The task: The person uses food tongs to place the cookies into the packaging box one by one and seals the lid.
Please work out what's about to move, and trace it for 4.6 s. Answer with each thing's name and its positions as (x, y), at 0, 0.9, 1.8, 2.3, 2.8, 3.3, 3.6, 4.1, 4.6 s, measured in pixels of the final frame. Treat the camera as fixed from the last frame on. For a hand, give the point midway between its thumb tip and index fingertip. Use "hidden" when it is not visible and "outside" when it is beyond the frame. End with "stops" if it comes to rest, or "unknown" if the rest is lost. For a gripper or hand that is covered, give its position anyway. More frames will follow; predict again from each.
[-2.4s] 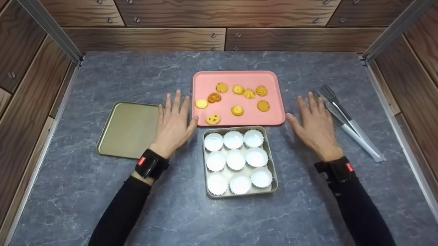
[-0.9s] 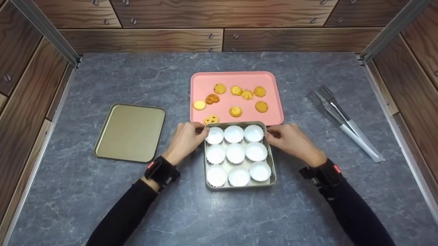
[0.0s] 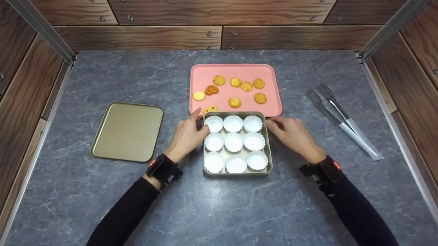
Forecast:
metal food tongs: (344, 121) (344, 120) (340, 112) (301, 102) (291, 101) stops
right hand: (273, 124) (337, 117) (339, 112) (303, 107) (291, 106) stops

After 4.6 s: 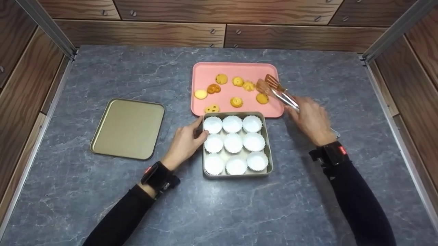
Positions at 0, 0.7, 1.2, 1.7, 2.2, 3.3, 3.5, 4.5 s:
metal food tongs: (293, 103) (292, 103) (293, 103) (293, 103) (262, 120) (255, 132) (257, 127) (275, 105)
golden ridged swirl cookie: (263, 85) (263, 85) (266, 84) (266, 81) (227, 104) (213, 127) stops
right hand: (293, 107) (292, 107) (293, 106) (293, 107) (267, 125) (254, 133) (261, 130) (279, 111)

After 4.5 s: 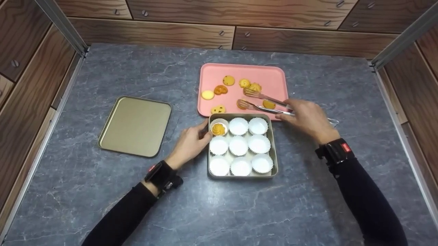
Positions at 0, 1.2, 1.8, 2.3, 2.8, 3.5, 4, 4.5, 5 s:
metal food tongs: (282, 109) (284, 109) (289, 119) (287, 130) (284, 132) (290, 124) (297, 109) (291, 105) (286, 105)
small yellow rosette cookie: (243, 104) (247, 99) (247, 103) (241, 122) (238, 125) (236, 129) stops
right hand: (286, 115) (286, 114) (292, 124) (286, 135) (283, 137) (291, 128) (299, 115) (293, 114) (290, 113)

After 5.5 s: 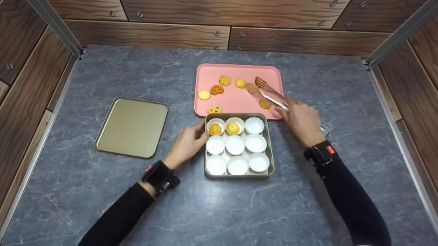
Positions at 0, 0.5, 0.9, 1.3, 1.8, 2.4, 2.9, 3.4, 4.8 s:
metal food tongs: (284, 105) (288, 106) (295, 109) (300, 118) (304, 133) (304, 139) (301, 138) (303, 128) (304, 121)
yellow star-shaped cookie: (253, 87) (257, 88) (262, 87) (260, 95) (256, 113) (256, 124) (254, 129) stops
right hand: (286, 110) (290, 110) (296, 113) (300, 122) (301, 137) (299, 141) (296, 141) (302, 131) (303, 128)

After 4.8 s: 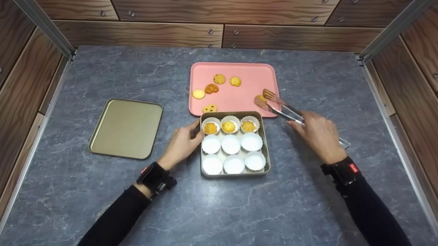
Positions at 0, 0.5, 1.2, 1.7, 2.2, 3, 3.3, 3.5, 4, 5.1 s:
metal food tongs: (299, 118) (299, 118) (301, 119) (295, 124) (273, 139) (264, 146) (263, 145) (263, 145) (264, 143) (274, 97)
flat round golden cookie: (260, 100) (261, 99) (262, 97) (248, 101) (222, 126) (214, 141) (213, 142) stops
right hand: (298, 125) (298, 125) (299, 123) (293, 127) (273, 143) (262, 151) (260, 150) (260, 149) (263, 147) (274, 102)

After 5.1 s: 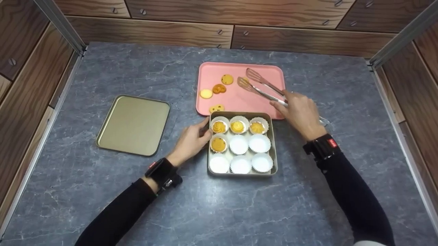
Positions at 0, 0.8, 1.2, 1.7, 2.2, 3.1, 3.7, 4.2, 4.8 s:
metal food tongs: (282, 99) (277, 97) (278, 98) (280, 100) (285, 106) (298, 125) (297, 138) (294, 146) (290, 147)
small yellow rosette cookie: (243, 82) (243, 82) (245, 81) (248, 82) (253, 87) (257, 102) (248, 123) (243, 139) (239, 144)
right hand: (281, 105) (278, 106) (278, 105) (281, 107) (287, 112) (298, 128) (296, 142) (292, 150) (287, 151)

